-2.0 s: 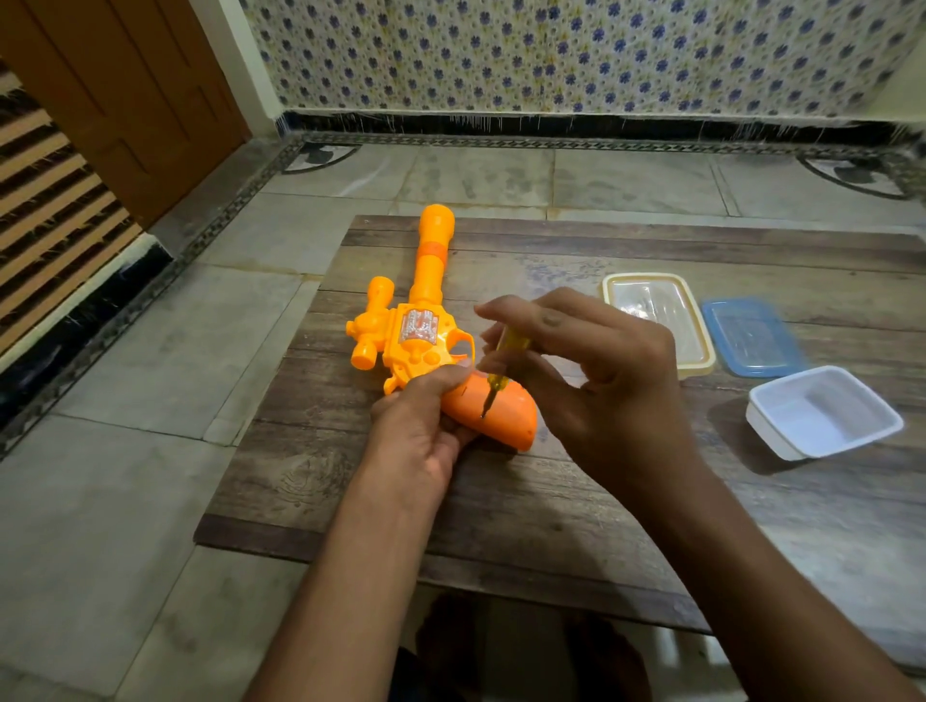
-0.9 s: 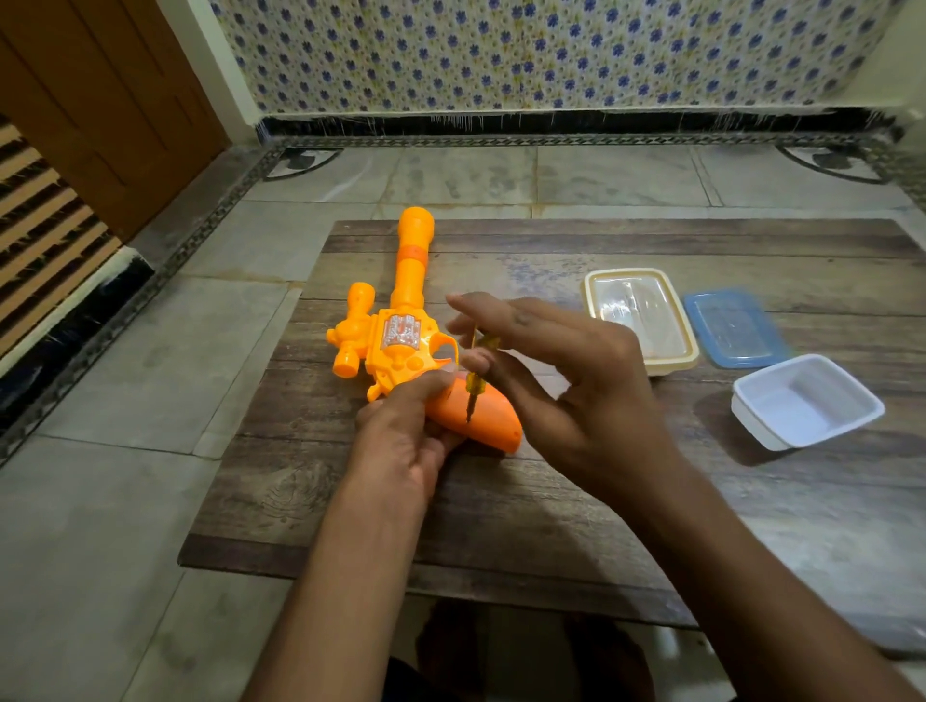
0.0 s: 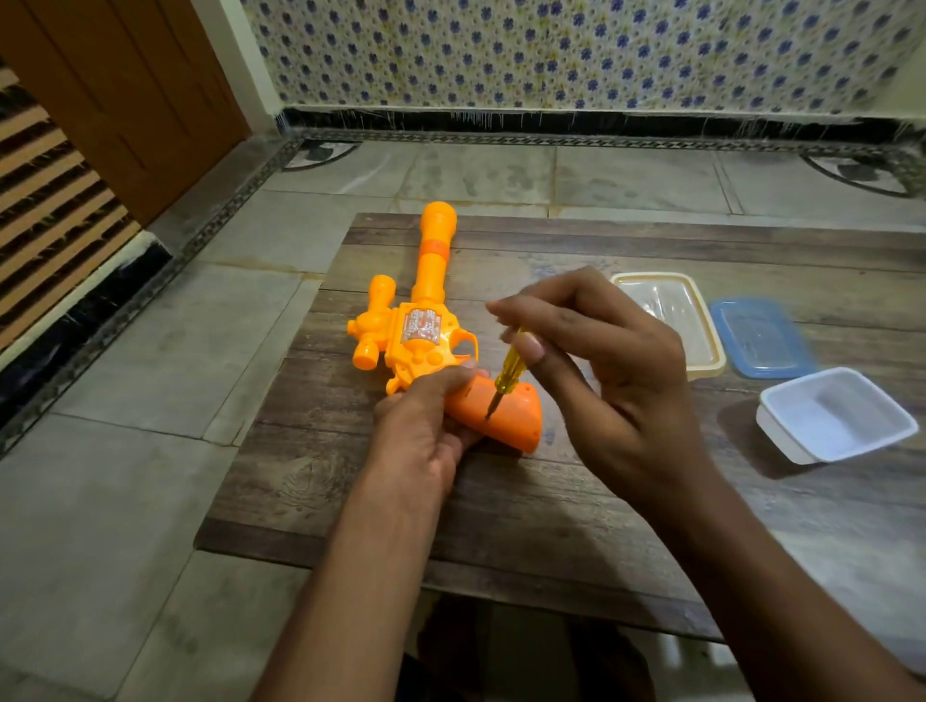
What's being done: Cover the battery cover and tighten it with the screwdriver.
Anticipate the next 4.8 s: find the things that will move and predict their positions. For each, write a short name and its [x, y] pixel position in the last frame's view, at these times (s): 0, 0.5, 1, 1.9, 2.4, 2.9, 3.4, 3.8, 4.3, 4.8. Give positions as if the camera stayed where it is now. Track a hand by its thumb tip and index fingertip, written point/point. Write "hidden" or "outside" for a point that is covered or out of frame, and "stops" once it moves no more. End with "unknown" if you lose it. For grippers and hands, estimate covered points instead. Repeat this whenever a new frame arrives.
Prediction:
yellow screwdriver: [511, 369] [502, 379] [501, 384] [504, 383] [508, 369] [512, 373] [495, 384] [500, 387] [509, 366] [527, 372]
right hand: [521, 335]/[501, 302] [503, 346]/[488, 322] [504, 347]/[492, 318] [495, 354]/[491, 324] [497, 356]/[503, 322] [528, 330]/[533, 323] [516, 362]/[489, 328] [501, 358]/[507, 338] [493, 355]/[510, 340] [522, 345]/[546, 322]

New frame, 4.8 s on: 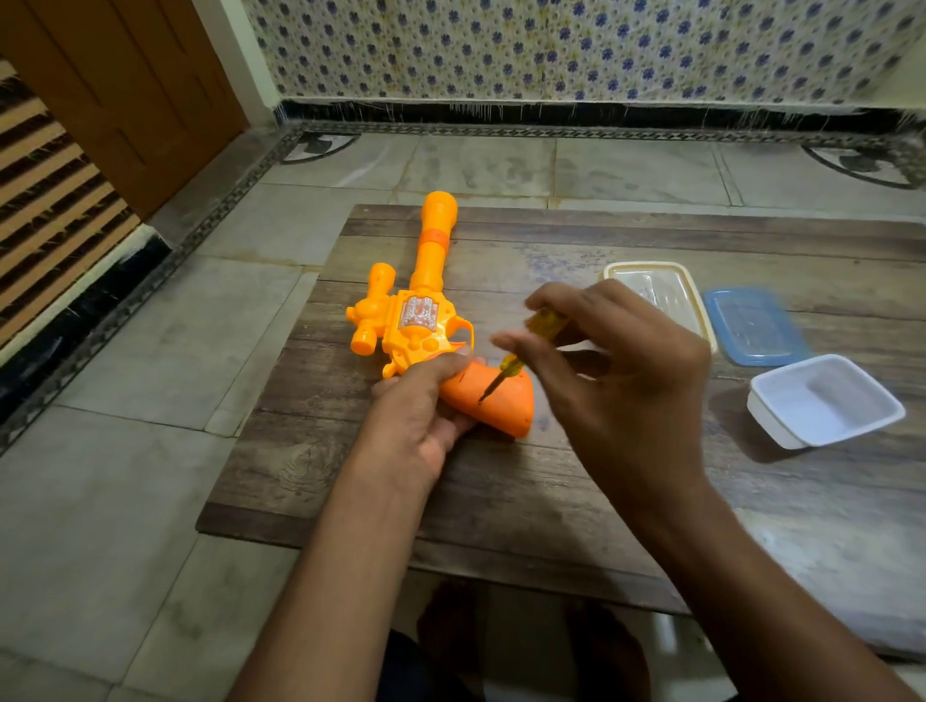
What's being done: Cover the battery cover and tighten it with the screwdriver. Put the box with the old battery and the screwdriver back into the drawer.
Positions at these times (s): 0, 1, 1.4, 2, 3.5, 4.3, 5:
orange toy gun: [421, 316] [419, 348] [419, 348] [425, 339] [430, 347] stops
yellow screwdriver: [518, 356] [544, 345] [541, 326] [537, 323] [552, 332] stops
small white plastic box: [825, 402] [825, 402] [825, 402] [825, 402] [761, 435] [749, 428] [802, 459]
blue plastic lid: [755, 326] [755, 326] [755, 326] [755, 326] [755, 326] [751, 315] [727, 348]
left hand: [476, 360]/[464, 350] [467, 361]/[442, 412] [465, 359]/[430, 411] [457, 373]/[433, 375] [698, 472]/[702, 457] [684, 464]/[684, 435] [668, 387]/[709, 273]
right hand: [514, 330]/[538, 308] [546, 342]/[555, 345] [541, 349]/[542, 340] [524, 343]/[543, 339] [845, 326]/[828, 306] [774, 353]/[767, 346] [818, 343]/[807, 347]

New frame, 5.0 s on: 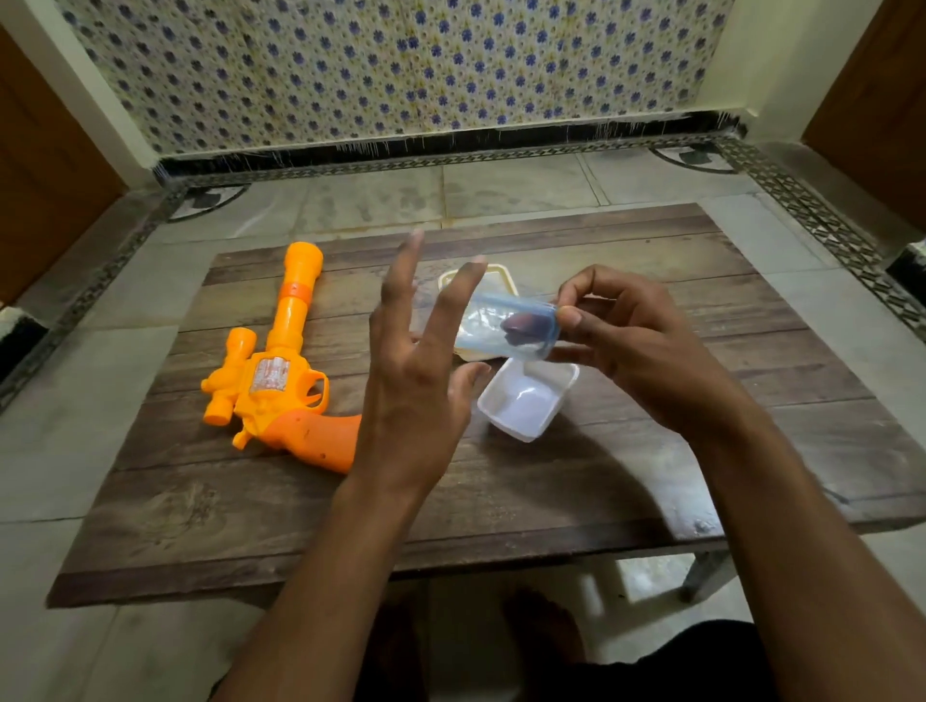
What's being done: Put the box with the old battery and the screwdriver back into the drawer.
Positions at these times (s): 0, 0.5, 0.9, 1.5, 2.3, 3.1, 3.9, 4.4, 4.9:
small white plastic box: [527, 397] [527, 397] [536, 383] [547, 383] [521, 389] [482, 375] [486, 321] [477, 312] [440, 325]
blue plastic lid: [506, 327] [517, 347] [535, 372] [543, 376] [520, 383] [484, 372] [491, 315] [482, 306] [451, 321]
left hand: [475, 368]/[469, 269] [528, 396]/[472, 289] [569, 392]/[499, 362] [578, 393]/[508, 354] [497, 323]/[506, 390] [437, 310]/[470, 356] [401, 318]/[373, 332] [390, 320]/[395, 312] [435, 307]/[437, 315]
right hand: [558, 311]/[556, 315] [561, 288]/[552, 298] [549, 328]/[556, 321] [560, 333]/[556, 327] [529, 322]/[518, 323] [476, 285]/[489, 334] [517, 286]/[526, 330] [512, 274]/[522, 330] [470, 280]/[466, 326]

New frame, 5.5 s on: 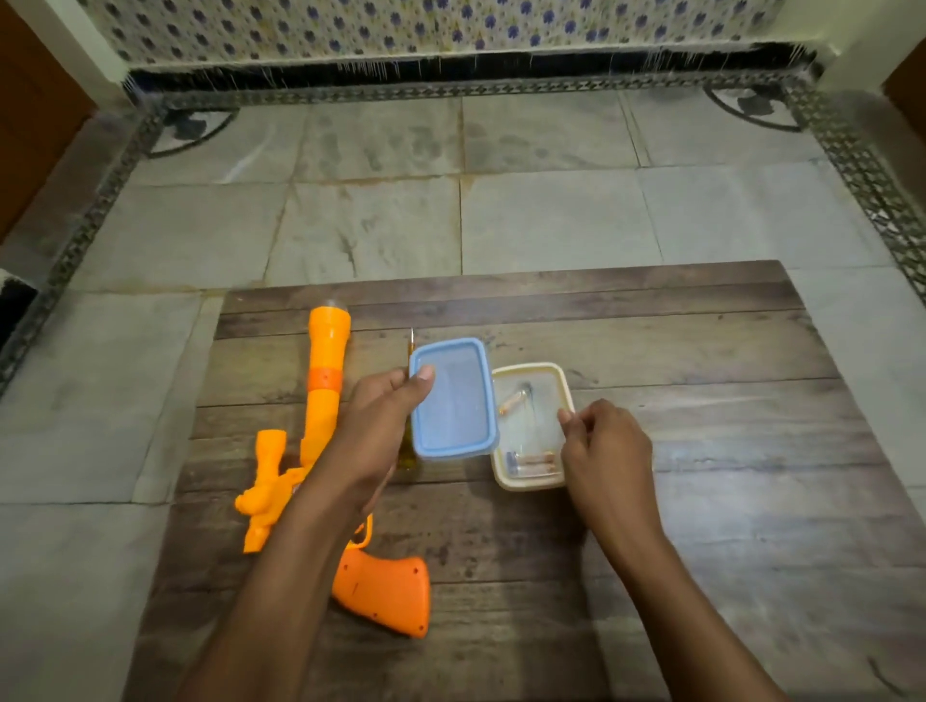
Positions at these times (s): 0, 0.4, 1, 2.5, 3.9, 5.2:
yellow screwdriver: [409, 405] [352, 263] hidden hidden hidden hidden
small white plastic box: [453, 404] [418, 354] hidden hidden hidden hidden
blue plastic lid: [453, 398] [416, 343] hidden hidden hidden hidden
cream box with batteries: [531, 426] [541, 354] hidden hidden hidden hidden
left hand: [429, 371]/[448, 381] [381, 288]/[397, 324] unknown
right hand: [569, 407]/[572, 432] [608, 320]/[614, 366] unknown

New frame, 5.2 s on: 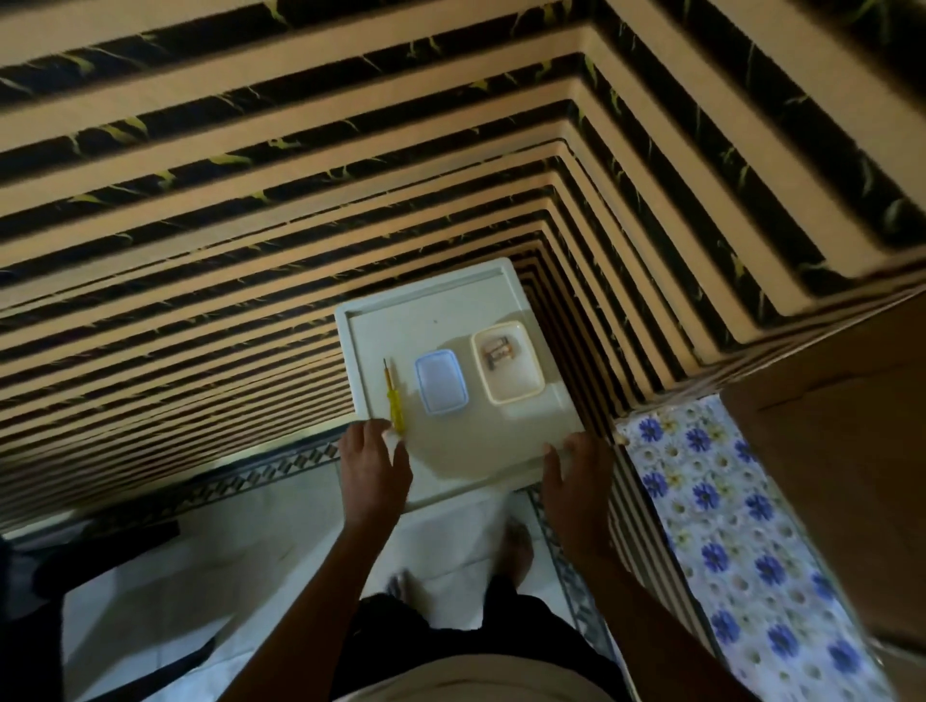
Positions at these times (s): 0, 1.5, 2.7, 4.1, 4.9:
small white plastic box: [441, 384] [441, 384] [441, 384] [526, 543] [480, 495]
blue plastic lid: [441, 381] [441, 381] [441, 381] [527, 542] [480, 493]
cream box with batteries: [508, 362] [508, 362] [508, 362] [590, 540] [534, 498]
plastic drawer flap with orange handle: [470, 496] [506, 552] [486, 517] stops
left hand: [404, 452]/[392, 434] [403, 531]/[402, 487] [398, 501]/[402, 483] [508, 557]/[498, 539] [468, 500]/[465, 496]
right hand: [552, 452]/[565, 453] [517, 641]/[512, 619] [489, 501]/[516, 489] [621, 564]/[626, 558] [551, 513]/[556, 507]

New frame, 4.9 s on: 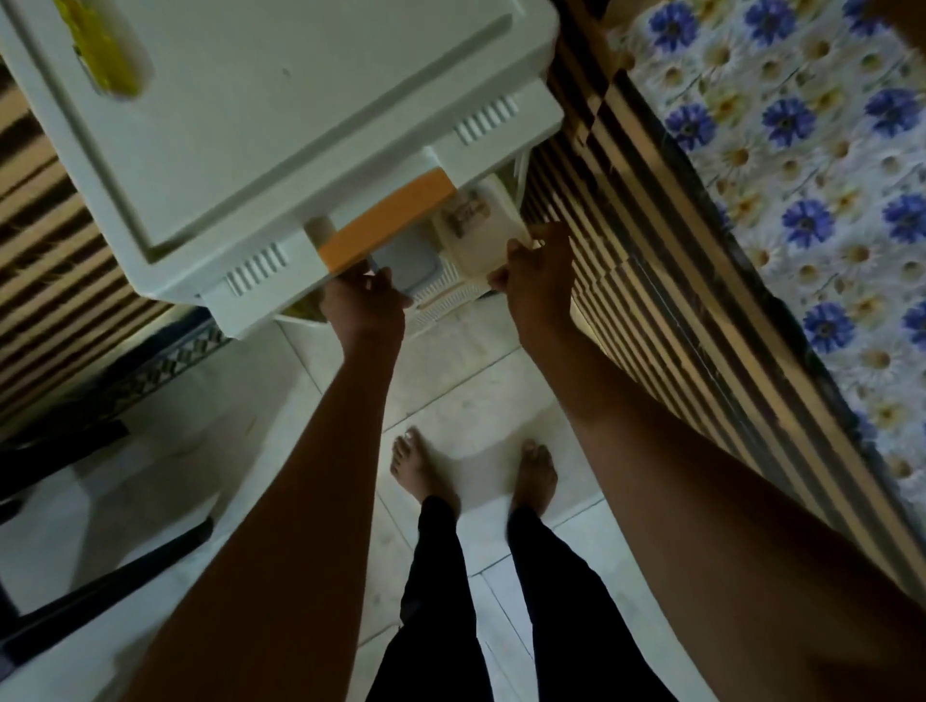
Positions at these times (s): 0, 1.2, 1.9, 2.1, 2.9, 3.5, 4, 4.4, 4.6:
yellow screwdriver: [95, 41] [95, 41] [95, 41] outside [408, 362] hidden hidden hidden hidden
plastic drawer flap with orange handle: [385, 217] [385, 217] [385, 217] [385, 217] [385, 217] [385, 217] [385, 217] [385, 217] [350, 227]
left hand: [383, 266]/[375, 261] [404, 275]/[394, 272] [68, 28]/outside [89, 33]/[35, 1] [415, 386]/[406, 385] [364, 280]/[369, 284] [413, 438]/[401, 407] [321, 336]/[322, 331] [236, 262]/[196, 202]
right hand: [515, 248]/[522, 237] [497, 262]/[515, 248] [359, 102]/[358, 60] [360, 103]/[367, 92] [401, 145]/[387, 98] [412, 141]/[383, 89] [419, 140]/[390, 92] [408, 186]/[397, 155] [381, 232]/[377, 207]

